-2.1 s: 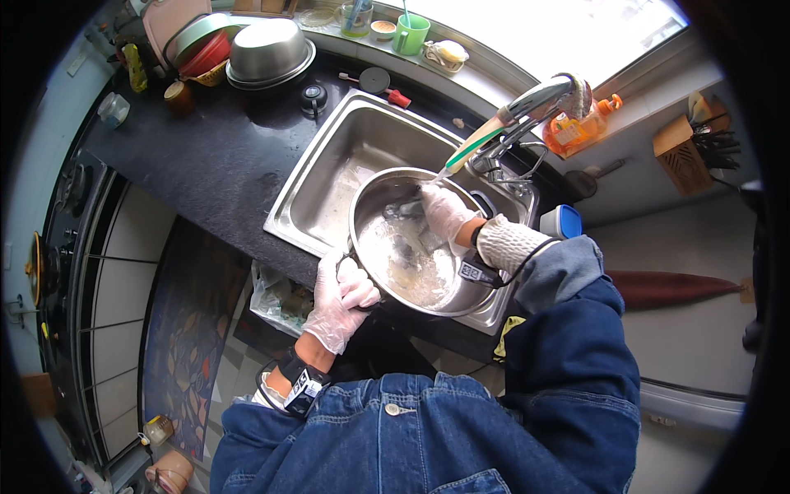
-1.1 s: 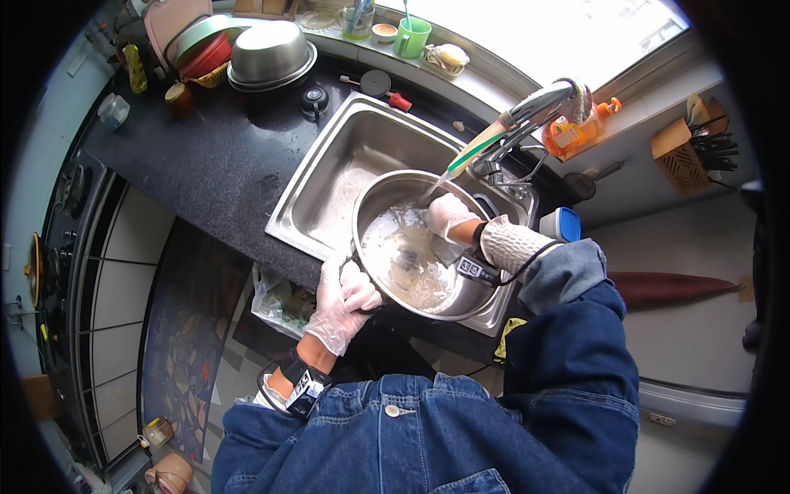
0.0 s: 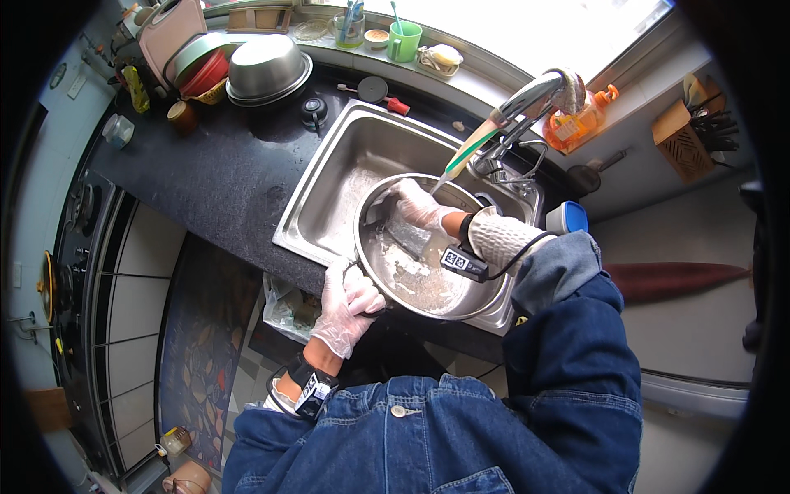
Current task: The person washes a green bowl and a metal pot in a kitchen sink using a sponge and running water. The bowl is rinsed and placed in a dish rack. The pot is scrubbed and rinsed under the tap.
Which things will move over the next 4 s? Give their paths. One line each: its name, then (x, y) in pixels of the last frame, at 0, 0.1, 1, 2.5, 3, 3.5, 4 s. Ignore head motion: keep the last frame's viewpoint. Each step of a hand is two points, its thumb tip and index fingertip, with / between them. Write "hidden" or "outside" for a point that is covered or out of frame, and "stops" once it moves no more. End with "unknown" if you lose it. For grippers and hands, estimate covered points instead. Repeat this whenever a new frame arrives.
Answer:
gray scouring sponge: (380, 207) (376, 211) (372, 228) (387, 248) (393, 241) (402, 263) (389, 252)
right hand: (396, 199)/(384, 190) (388, 209)/(376, 202) (368, 240)/(367, 239) (404, 254)/(380, 235) (395, 241)/(392, 234) (413, 263)/(396, 256) (406, 257)/(384, 247)

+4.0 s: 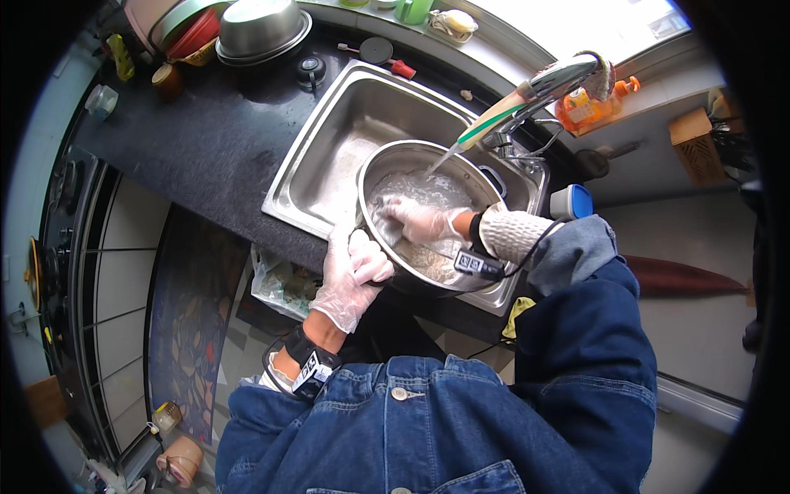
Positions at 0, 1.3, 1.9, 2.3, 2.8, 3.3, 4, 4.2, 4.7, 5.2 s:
gray scouring sponge: (388, 222) (395, 247) (408, 265) (405, 250) (409, 231) (425, 240) (423, 248) (429, 265) (423, 253) (408, 259)
right hand: (406, 229)/(382, 217) (414, 260)/(399, 259) (428, 266)/(410, 268) (424, 259)/(408, 257) (417, 230)/(404, 226) (444, 242)/(427, 235) (440, 250)/(423, 247) (438, 270)/(424, 269) (434, 265)/(420, 263) (427, 264)/(410, 269)

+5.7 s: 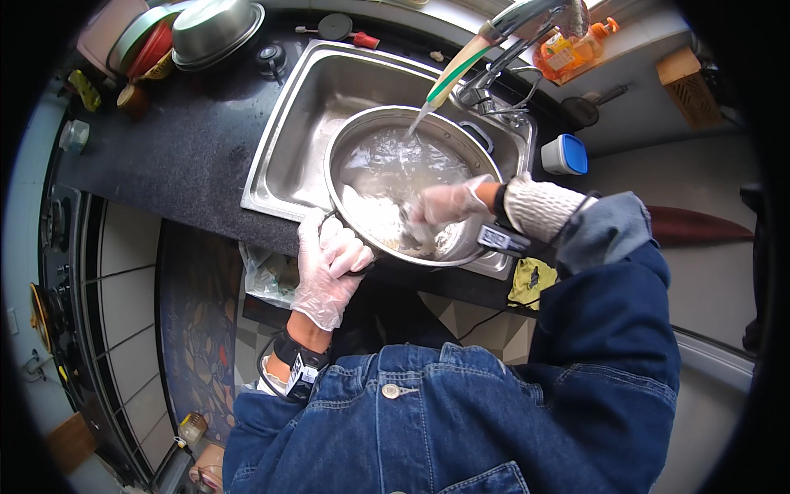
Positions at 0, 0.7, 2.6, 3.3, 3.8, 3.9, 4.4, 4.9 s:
gray scouring sponge: (417, 225) (422, 236) (423, 233) (400, 224) (397, 179) (424, 186) (356, 204) (435, 212)
right hand: (415, 230)/(401, 239) (428, 234)/(416, 243) (427, 237)/(420, 245) (416, 226)/(407, 233) (415, 185)/(393, 175) (437, 191)/(417, 183) (354, 227)/(334, 216) (440, 223)/(421, 207)

